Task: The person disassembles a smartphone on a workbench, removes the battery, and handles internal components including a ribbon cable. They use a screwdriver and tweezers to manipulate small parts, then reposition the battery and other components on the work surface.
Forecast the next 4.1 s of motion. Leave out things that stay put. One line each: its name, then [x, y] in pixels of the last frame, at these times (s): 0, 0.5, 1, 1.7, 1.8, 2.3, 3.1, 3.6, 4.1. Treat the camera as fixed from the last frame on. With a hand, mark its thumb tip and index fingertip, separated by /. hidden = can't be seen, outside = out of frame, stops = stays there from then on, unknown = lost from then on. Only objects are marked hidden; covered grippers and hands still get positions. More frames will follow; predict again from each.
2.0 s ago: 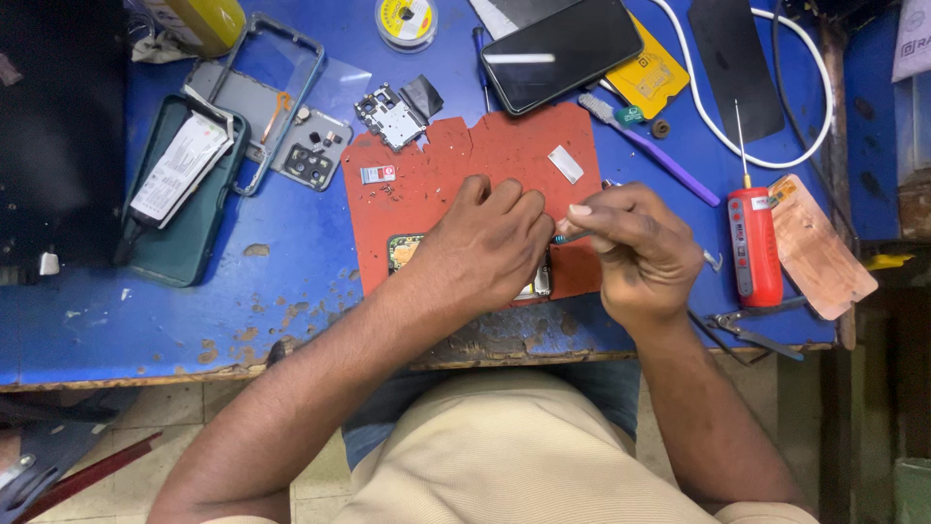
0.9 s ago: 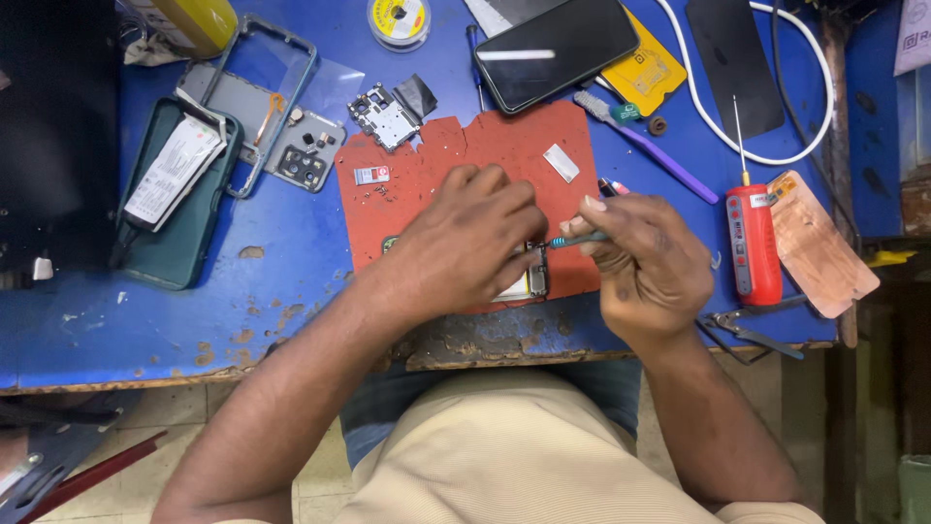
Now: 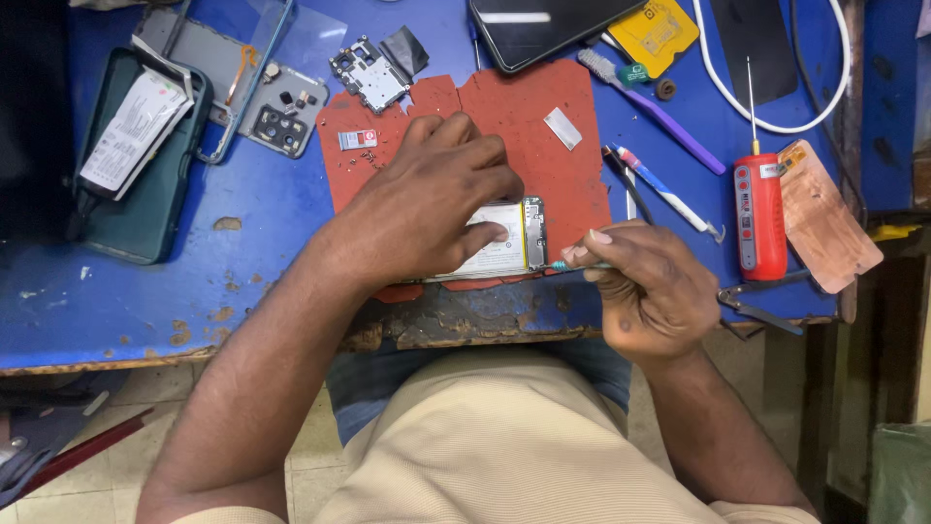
teal precision screwdriver: [575, 266] [569, 226] [566, 229] [539, 229] [534, 230] [603, 213] [605, 309] [607, 314] [610, 319]
opened smartphone chassis: [465, 242] [465, 246] [464, 248] [462, 252] [462, 251] [464, 252] [470, 258] [466, 262] [470, 269]
left hand: [498, 244]/[510, 197] [496, 246]/[508, 200] [498, 248]/[506, 203] [499, 248]/[508, 203] [499, 247]/[508, 204] [506, 213]/[508, 203] [522, 287]/[531, 206] [536, 300]/[540, 210] [543, 305]/[551, 221]
right hand: [584, 257]/[596, 237] [576, 212]/[587, 192] [572, 214]/[580, 195] [553, 223]/[533, 203] [557, 224]/[538, 207] [612, 203]/[629, 168] [576, 291]/[547, 240] [583, 277]/[549, 236] [591, 282]/[558, 244]

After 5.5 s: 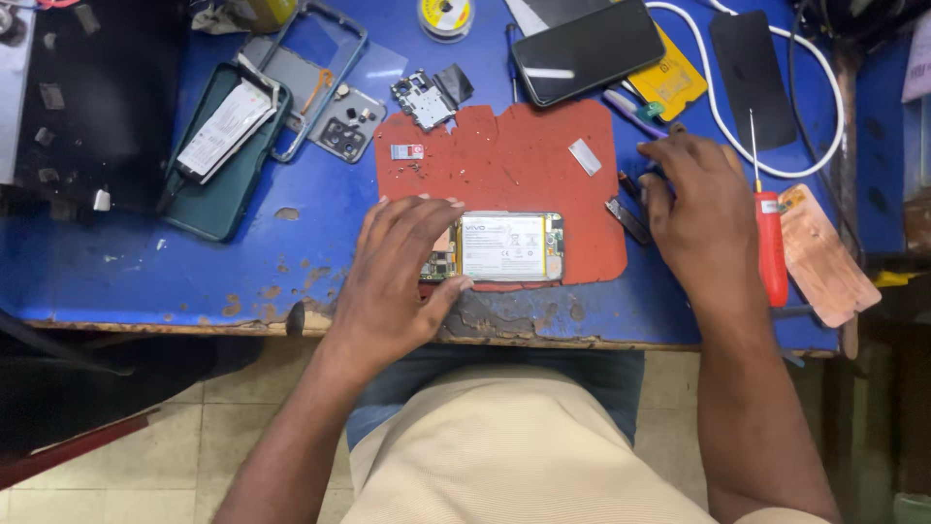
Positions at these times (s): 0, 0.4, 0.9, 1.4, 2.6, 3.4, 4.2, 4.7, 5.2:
white Vivo phone battery: [503, 246] [503, 246] [503, 246] [503, 246] [504, 239] [493, 230] [489, 230] [496, 225] [514, 221]
opened smartphone chassis: [483, 246] [481, 245] [485, 241] [486, 242] [477, 242] [469, 243] [463, 246] [469, 239] [480, 240]
narrow black and silver speaker module: [627, 220] [613, 212] [611, 190] [616, 193] hidden [634, 219] [634, 219] hidden hidden
left hand: [465, 282]/[456, 206] [464, 282]/[455, 198] [465, 282]/[457, 214] [463, 281]/[452, 212] [459, 285]/[439, 183] [463, 285]/[445, 176] [455, 279]/[436, 170] stops
right hand: [648, 176]/[647, 150] [622, 191]/[622, 162] [627, 222]/[631, 201] [622, 222]/[621, 206] [502, 287]/[505, 208] [483, 279]/[473, 191] [493, 211]/[492, 200] [497, 210]/[502, 192] [505, 218]/[502, 190]

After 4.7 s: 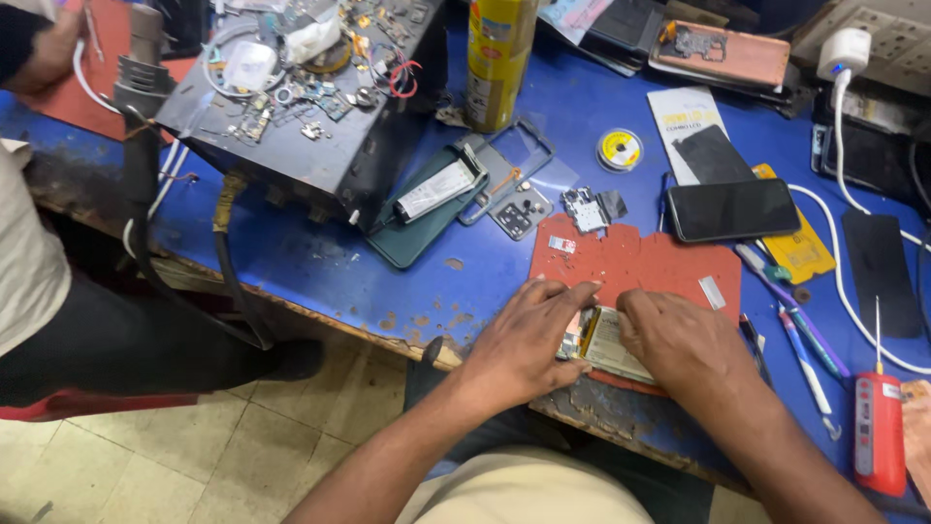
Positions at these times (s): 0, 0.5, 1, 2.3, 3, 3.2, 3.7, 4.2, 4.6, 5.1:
white Vivo phone battery: [614, 345] [630, 346] [658, 333] [749, 310] stops
opened smartphone chassis: [605, 342] [613, 346] [618, 339] [627, 346] [615, 356] [609, 359] [601, 361] [568, 364] stops
orange ribbon cable: hidden hidden [616, 331] [616, 331] [632, 338] [630, 341] [627, 333] [646, 337] [573, 317] [570, 273]
left hand: [582, 369]/[591, 281] [585, 372]/[594, 284] [585, 368]/[595, 284] [585, 329]/[576, 326] [592, 327]/[579, 322] [591, 328]/[578, 324] [599, 327]/[586, 319] [593, 316]/[583, 307] [538, 311]/[526, 309] [140, 261]/[229, 221]
right hand: [626, 329]/[634, 316] [629, 338]/[629, 316] [666, 313]/[656, 308] [670, 348]/[675, 339] [669, 349]/[682, 342] [668, 348]/[682, 341] [660, 331]/[669, 308] [664, 333]/[659, 299] [606, 313]/[585, 287] [595, 282]/[580, 263]

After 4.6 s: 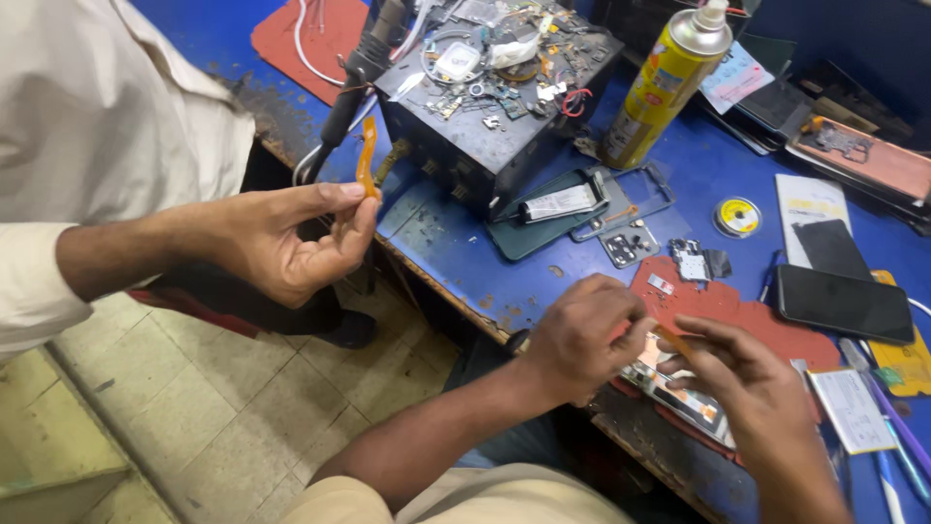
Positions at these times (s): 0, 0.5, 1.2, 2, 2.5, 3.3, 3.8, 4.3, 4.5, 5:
orange ribbon cable: [673, 342] [673, 304] [636, 277] [629, 309] [628, 308] [658, 310] [655, 310] [653, 308] [652, 311] [656, 292]
orange ribbon cable: [367, 157] [367, 157] [529, 265] [606, 317] [608, 334] [620, 320] [639, 287] [629, 282] [601, 273] [567, 274]
left hand: [647, 324]/[635, 318] [325, 163]/[406, 153] [529, 242]/[552, 217] [610, 315]/[600, 307] [617, 308]/[616, 307] [611, 284]/[607, 280] [613, 304]/[599, 303] [597, 301]/[597, 301] [575, 291]/[575, 289] [533, 274]/[534, 255]
right hand: [702, 351]/[683, 322] [696, 320]/[684, 298] [647, 321]/[640, 295] [641, 341]/[634, 325] [639, 332]/[638, 314] [659, 327]/[661, 312] [664, 309]/[659, 303] [658, 313]/[658, 295] [661, 317]/[679, 303] [643, 330]/[654, 295]

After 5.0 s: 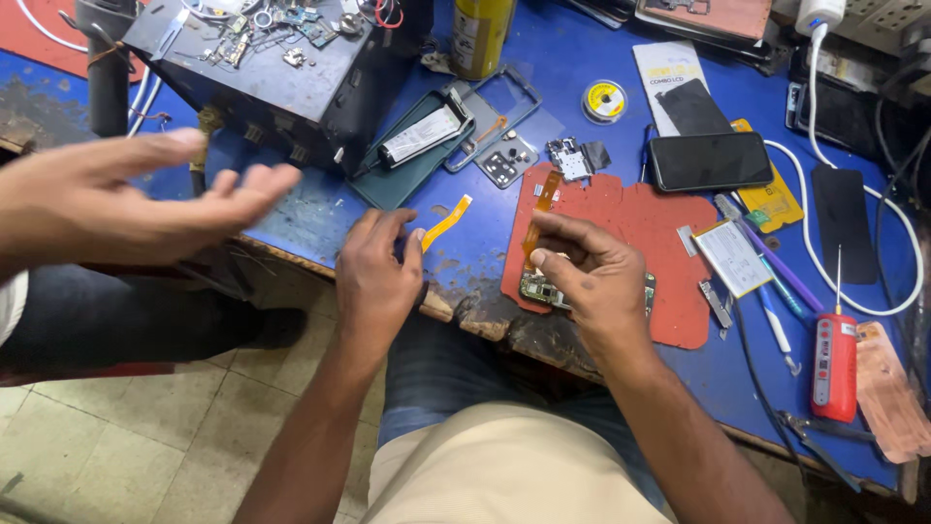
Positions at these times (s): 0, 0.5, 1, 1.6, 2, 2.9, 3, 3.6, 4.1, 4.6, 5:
opened smartphone chassis: [586, 287] [586, 287] [586, 287] [586, 287] [586, 287] [586, 287] [586, 287] [586, 287] [586, 287] [577, 304] [574, 308]
orange ribbon cable: [540, 215] [533, 218] [521, 328] [572, 250] [583, 233] [624, 250] [618, 245] [538, 221] [305, 187] [155, 171] [4, 0]
left hand: [417, 233]/[412, 213] [426, 235]/[426, 214] [483, 321]/[477, 317] [524, 263]/[521, 262] [530, 224]/[543, 211] [594, 252]/[604, 229] [580, 244]/[588, 226] [500, 207]/[485, 218] [273, 192]/[271, 213] [112, 192]/[106, 201] outside
right hand: [537, 256]/[539, 219] [530, 265]/[530, 226] [563, 341]/[547, 320] [614, 265]/[624, 243] [623, 244]/[634, 239] [647, 275]/[668, 269] [643, 275]/[660, 265] [679, 266]/[680, 258] [710, 263]/[712, 258] [622, 331]/[631, 287] [595, 350]/[610, 278]

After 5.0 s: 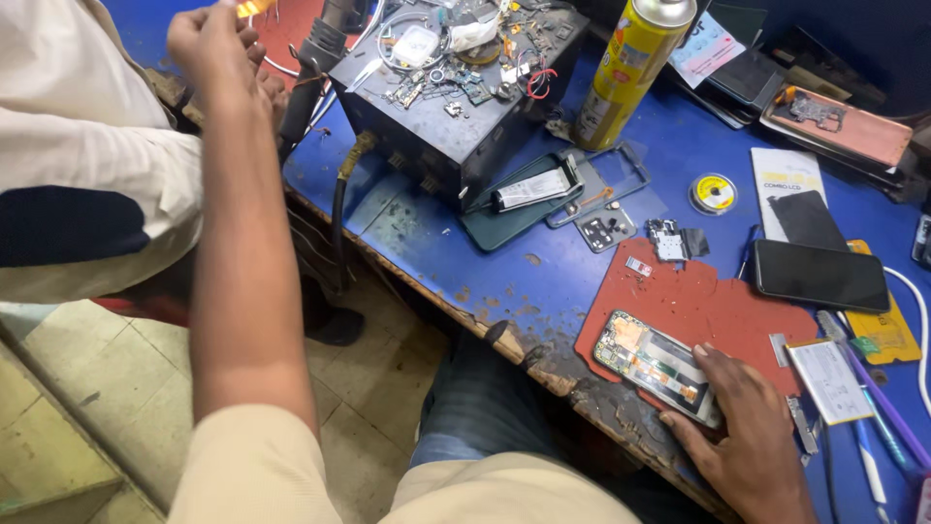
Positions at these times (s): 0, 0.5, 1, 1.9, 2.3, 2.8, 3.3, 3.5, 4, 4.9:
opened smartphone chassis: [659, 368] [673, 374] [691, 387] [678, 398] stops
small camera module: hidden hidden hidden hidden [628, 344] [642, 385] [636, 395] [631, 395] [635, 384] [638, 381]
left hand: outside/[218, 10] [375, 193]/[370, 176] [588, 252]/[593, 244] [603, 214]/[608, 203] [617, 339]/[624, 323] [633, 384]/[642, 368] [593, 353]/[615, 338] [595, 371]/[614, 359] [596, 388]/[624, 367] [598, 387]/[619, 369]
right hand: [667, 416]/[701, 349] [686, 429]/[725, 361] [698, 449]/[745, 395] [733, 430]/[765, 409] [701, 409]/[718, 393] [656, 391]/[652, 389] [638, 397]/[647, 405] [632, 394]/[647, 404] [651, 403]/[651, 382] [648, 408]/[644, 378]

